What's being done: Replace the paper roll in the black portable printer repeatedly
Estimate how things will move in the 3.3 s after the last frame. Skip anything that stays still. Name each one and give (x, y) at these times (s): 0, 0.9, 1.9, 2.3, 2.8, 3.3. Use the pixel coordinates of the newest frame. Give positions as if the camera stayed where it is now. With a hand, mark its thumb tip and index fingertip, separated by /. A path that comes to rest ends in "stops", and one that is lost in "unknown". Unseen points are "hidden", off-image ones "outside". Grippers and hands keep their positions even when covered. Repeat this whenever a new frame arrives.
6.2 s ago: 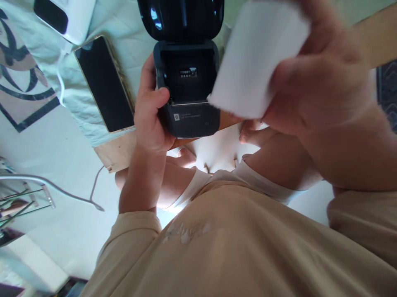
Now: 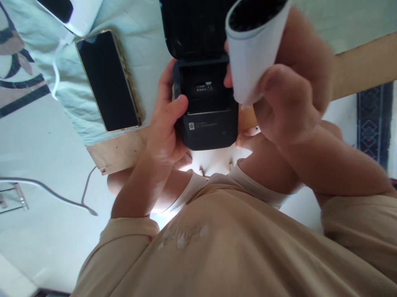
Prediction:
paper roll with wide black core: (254, 45) hidden (205, 87) (207, 88) (205, 101) (204, 107)
left hand: (181, 91)/(180, 62) (190, 95)/(181, 57) (191, 96)/(182, 58) (193, 99)/(182, 55) (195, 100)/(179, 56) (198, 105)/(180, 57)

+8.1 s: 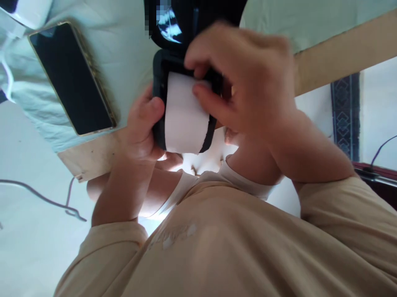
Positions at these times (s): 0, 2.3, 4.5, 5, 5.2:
paper roll with wide black core: (187, 103) (277, 12) (269, 14) stops
paper roll with narrow core: hidden (226, 41) (229, 53) (214, 55) (206, 56)
right hand: (197, 84)/(185, 78) (265, 32)/outside (236, 49)/(221, 28) unknown

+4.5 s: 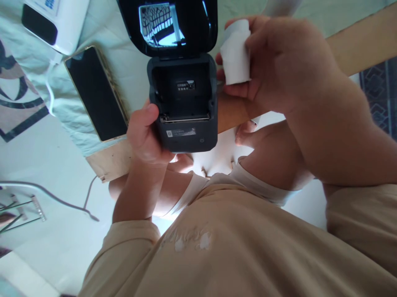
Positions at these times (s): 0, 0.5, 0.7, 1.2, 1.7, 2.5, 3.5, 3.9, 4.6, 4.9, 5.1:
black portable printer: (184, 97) (185, 96) (188, 98) (189, 109) (188, 110) (191, 105) (187, 99) (193, 98) (195, 98) (195, 98) (193, 94)
paper roll with narrow core: (236, 54) (219, 58) (211, 60) (188, 66) (199, 90) (199, 86) (191, 102) (197, 108) (199, 111) stops
left hand: (146, 96)/(172, 83) (158, 96)/(172, 91) (171, 99)/(177, 86) (175, 100)/(179, 99) (175, 101)/(183, 92) (174, 100)/(183, 93) (186, 110)/(175, 88) (191, 117)/(153, 68) (197, 120)/(158, 67) (202, 123)/(160, 67) (199, 124)/(161, 68)

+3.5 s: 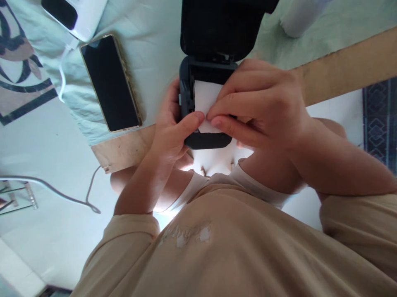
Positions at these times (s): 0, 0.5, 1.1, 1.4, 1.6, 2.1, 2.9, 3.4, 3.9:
black portable printer: (207, 95) (212, 94) (213, 95) (215, 95) (214, 91) (213, 96) (215, 101) stops
paper roll with narrow core: (208, 99) (212, 105) (214, 109) (215, 111) (214, 110) (213, 130) hidden hidden hidden
left hand: (207, 105)/(195, 83) (209, 113)/(174, 61) (215, 116)/(179, 61) (220, 120)/(181, 61) (217, 120)/(182, 62) (215, 123)/(182, 59) (199, 103)/(185, 57) (197, 107)/(184, 55) (180, 87)/(195, 65)
right hand: (213, 126)/(210, 123) (217, 115)/(222, 103) (269, 49)/(232, 41) (264, 41)/(229, 21) (253, 84)/(217, 35) (225, 108)/(210, 77) (220, 120)/(208, 55) (219, 122)/(207, 64) (219, 115)/(209, 61)

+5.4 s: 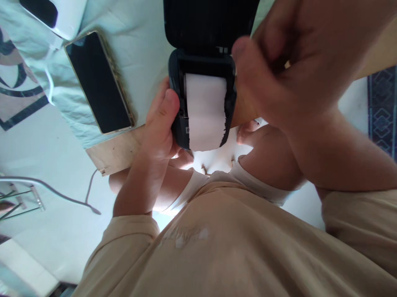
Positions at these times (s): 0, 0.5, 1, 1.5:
paper roll with narrow core: (206, 101) (204, 103) (257, 64) outside
left hand: (174, 79)/(192, 66) (171, 82)/(193, 85) (174, 83)/(189, 85) (170, 79)/(187, 76)
right hand: (228, 49)/(238, 70) (218, 101)/(210, 86) unknown

